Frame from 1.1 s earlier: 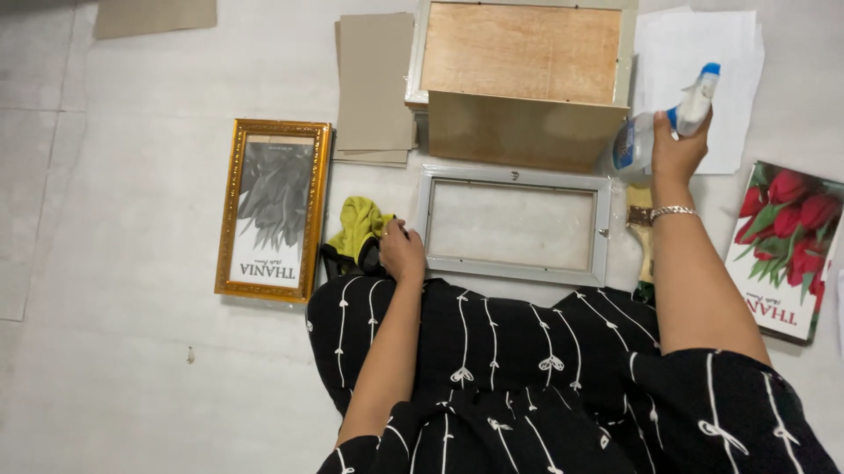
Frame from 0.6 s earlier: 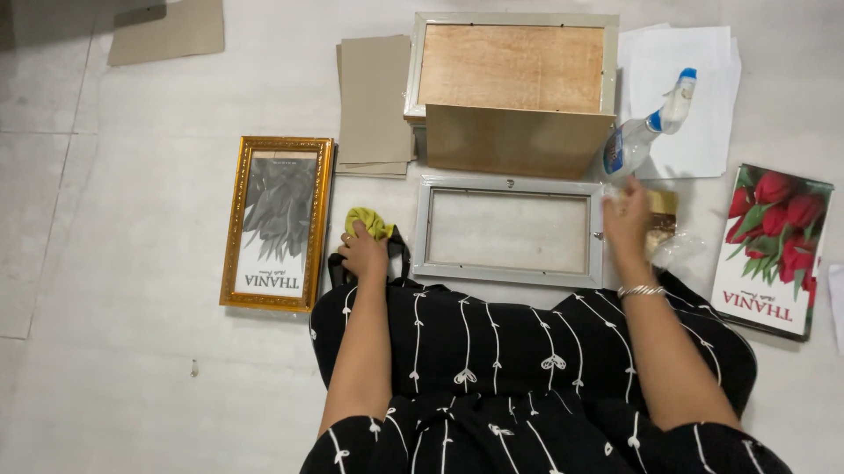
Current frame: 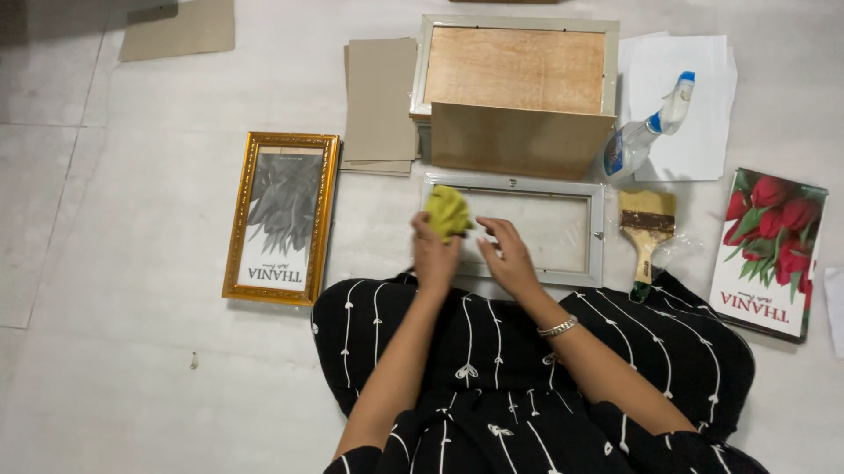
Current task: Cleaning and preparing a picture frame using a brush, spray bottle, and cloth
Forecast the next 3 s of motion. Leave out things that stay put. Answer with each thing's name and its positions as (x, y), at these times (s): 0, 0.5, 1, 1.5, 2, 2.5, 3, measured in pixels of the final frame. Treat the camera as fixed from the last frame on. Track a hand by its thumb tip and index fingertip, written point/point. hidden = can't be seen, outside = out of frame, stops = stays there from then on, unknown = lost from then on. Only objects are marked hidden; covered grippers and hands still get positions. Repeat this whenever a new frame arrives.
yellow-green and black cloth: (447, 215) (537, 232) (516, 252) (492, 255) (516, 256) (502, 243) (469, 238)
left hand: (455, 237)/(425, 215) (451, 230)/(442, 219) (406, 232)/(394, 225) (414, 230)/(388, 225) stops
right hand: (483, 239)/(478, 220) (535, 242)/(532, 214) (512, 262)/(507, 249) (485, 258)/(481, 257) (513, 254)/(503, 248) (497, 241)/(494, 235) (461, 241)/(460, 231)

